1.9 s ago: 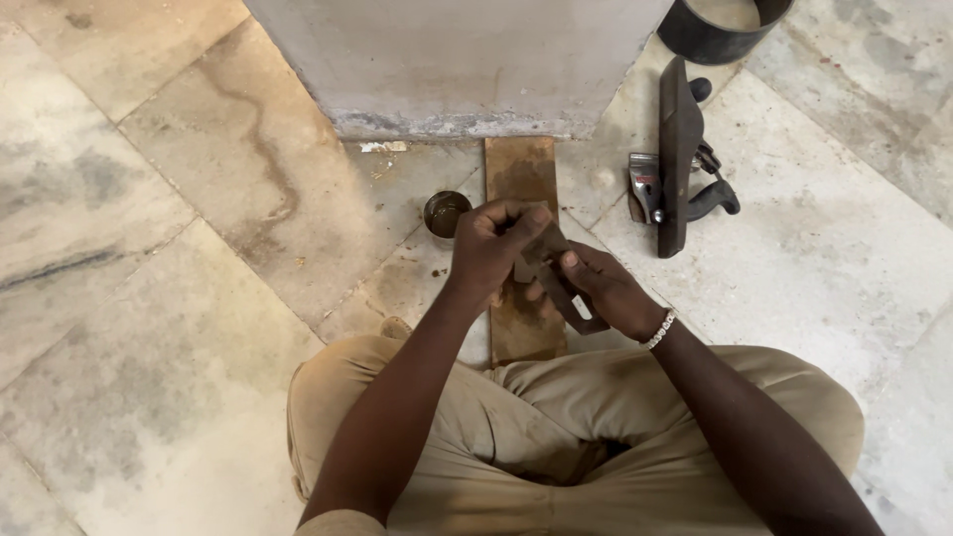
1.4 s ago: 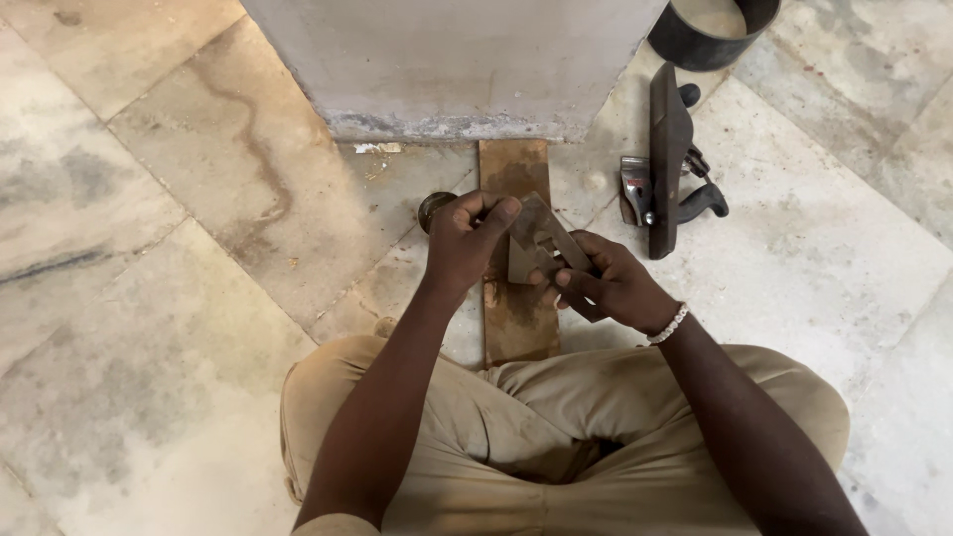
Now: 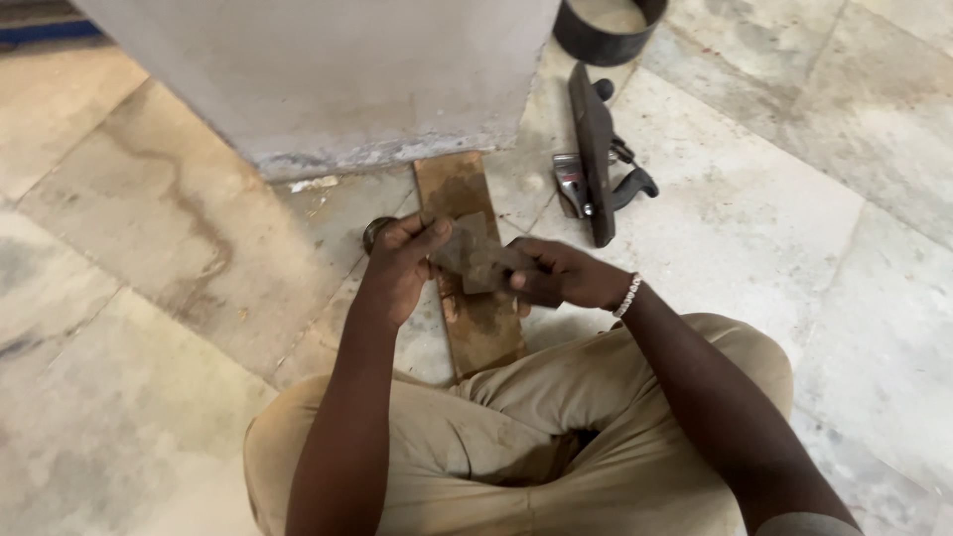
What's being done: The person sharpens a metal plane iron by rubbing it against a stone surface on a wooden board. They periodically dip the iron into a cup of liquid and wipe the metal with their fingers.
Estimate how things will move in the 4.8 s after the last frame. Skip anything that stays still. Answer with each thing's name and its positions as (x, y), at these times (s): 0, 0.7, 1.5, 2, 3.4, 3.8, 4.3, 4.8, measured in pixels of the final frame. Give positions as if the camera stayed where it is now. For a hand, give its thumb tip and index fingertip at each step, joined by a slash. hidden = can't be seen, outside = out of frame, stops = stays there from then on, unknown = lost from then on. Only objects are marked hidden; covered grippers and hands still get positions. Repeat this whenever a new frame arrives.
slotted metal plane iron: (488, 265) (524, 294) (534, 259) (534, 256) (515, 273) (531, 287) (528, 293) (514, 282)
left hand: (440, 224)/(448, 228) (474, 236)/(485, 237) (514, 317)/(505, 260) (520, 313)/(506, 250) (496, 347)/(493, 277) (519, 351)/(510, 285) (509, 361)/(496, 288) (505, 351)/(492, 287)
right hand: (513, 273)/(497, 269) (530, 263)/(510, 303) (520, 282)/(508, 250) (523, 271)/(517, 252) (515, 293)/(500, 273) (528, 306)/(517, 285) (519, 304)/(510, 281) (504, 291)/(486, 266)

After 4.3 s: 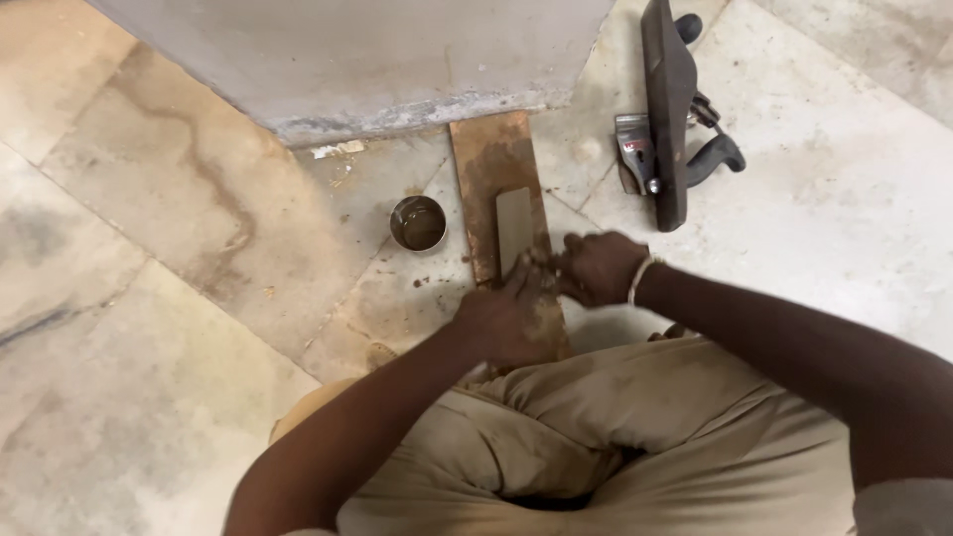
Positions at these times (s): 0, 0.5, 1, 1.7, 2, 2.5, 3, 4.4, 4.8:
slotted metal plane iron: (566, 271) (550, 259) (543, 244) (547, 274) (544, 224) (542, 247) (529, 198) (553, 241) (542, 247)
left hand: (543, 347)/(530, 264) (539, 335)/(526, 262) (534, 315)/(513, 239) (537, 362)/(513, 276) (535, 307)/(507, 225) (517, 318)/(514, 252) (516, 289)/(486, 220) (421, 230)/(426, 229) (425, 231)/(428, 235)
right hand: (555, 284)/(546, 256) (538, 269)/(519, 240) (533, 252)/(542, 240) (540, 296)/(520, 269) (536, 252)/(545, 235) (538, 260)/(537, 232) (537, 221)/(501, 206) (563, 274)/(547, 247) (552, 282)/(537, 250)

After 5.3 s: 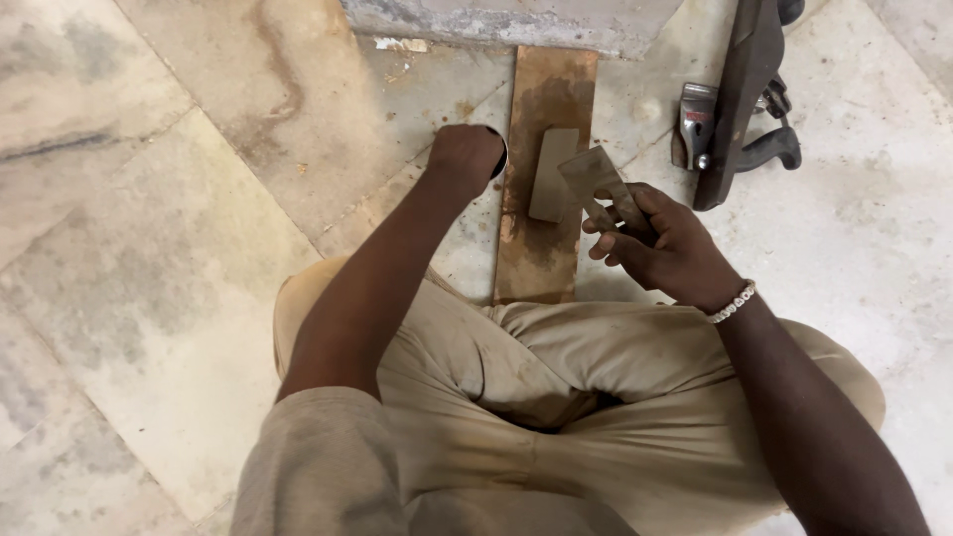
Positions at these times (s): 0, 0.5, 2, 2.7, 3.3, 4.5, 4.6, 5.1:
slotted metal plane iron: (608, 197) (537, 146) (554, 134) (551, 130) (549, 121) (519, 124) (527, 119) (523, 157)
small steel cup: (482, 153) (469, 128) (535, 125) (545, 111) (550, 101) (451, 111) stops
left hand: (476, 161)/(478, 164) (475, 175)/(462, 88) (533, 140)/(541, 90) (535, 144)/(540, 66) (544, 130)/(540, 50) (451, 153)/(409, 77) (464, 128)/(445, 93) (532, 145)/(543, 145)
right hand: (608, 239)/(599, 201) (549, 161)/(544, 123) (545, 140)/(568, 118) (565, 159)/(530, 139) (579, 167)/(550, 125) (555, 150)/(545, 139) (559, 152)/(548, 138) (567, 166)/(533, 109)

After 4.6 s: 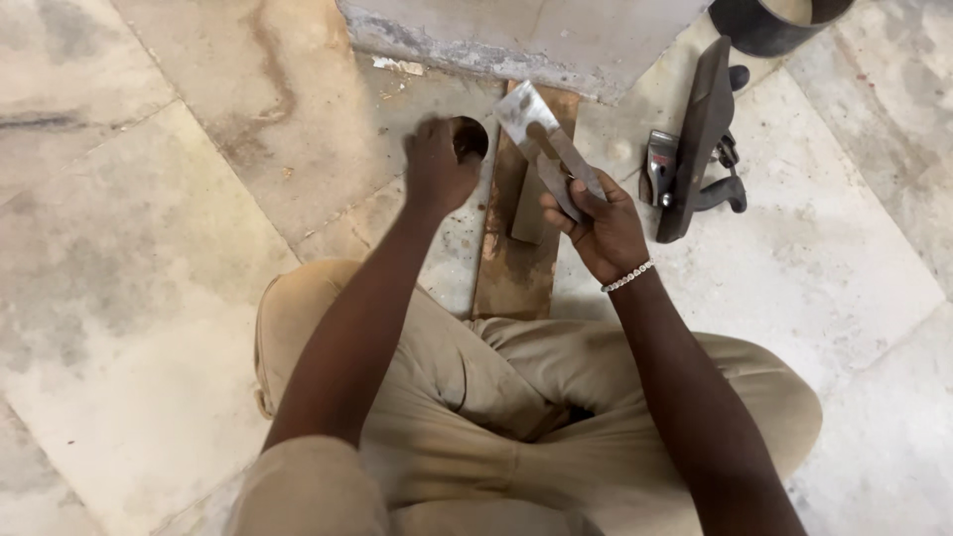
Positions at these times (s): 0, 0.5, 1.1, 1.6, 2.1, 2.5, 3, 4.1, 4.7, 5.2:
slotted metal plane iron: (551, 149) (547, 181) (562, 195) (561, 193) (545, 160) (544, 155) (495, 100) (581, 178) (751, 189) (726, 193)
left hand: (482, 154)/(466, 122) (558, 172)/(564, 172) (575, 189)/(570, 190) (576, 189)/(576, 184) (554, 185)/(545, 115) (553, 186)/(536, 129) (524, 101)/(510, 114) (574, 170)/(588, 156) (487, 231)/(447, 173) (431, 268)/(398, 279)
right hand: (580, 179)/(567, 167) (589, 191)/(570, 139) (606, 172)/(586, 116) (617, 182)/(603, 95) (578, 182)/(605, 106) (625, 148)/(636, 99) (634, 161)/(647, 172) (569, 253)/(583, 173) (705, 243)/(703, 176) (733, 189)/(681, 167)

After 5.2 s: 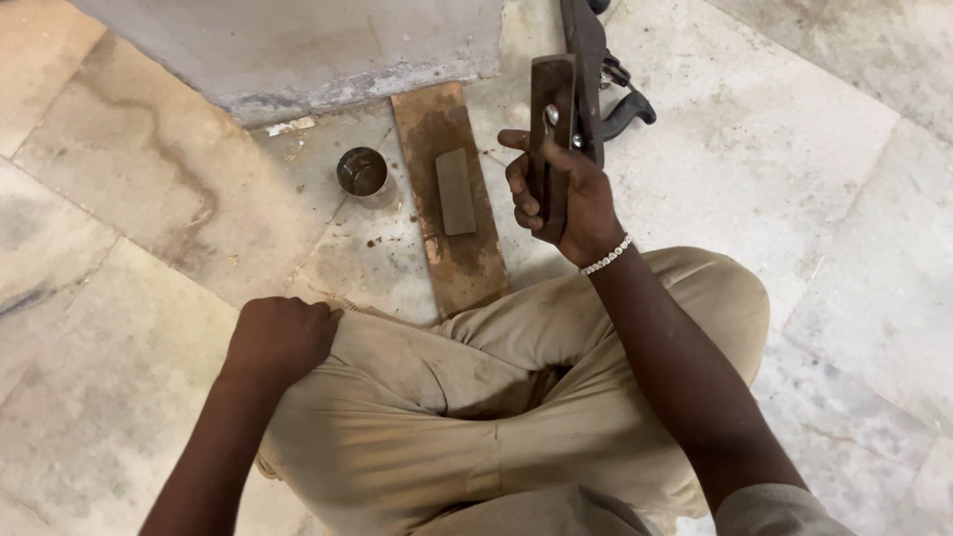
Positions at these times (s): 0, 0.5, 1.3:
slotted metal plane iron: (549, 149) (555, 167) (441, 218)
left hand: (334, 314)/(310, 333) (364, 384)/(315, 322) (446, 199)/(458, 176)
right hand: (547, 144)/(503, 139) (607, 134)/(497, 148) (461, 256)/(446, 200)

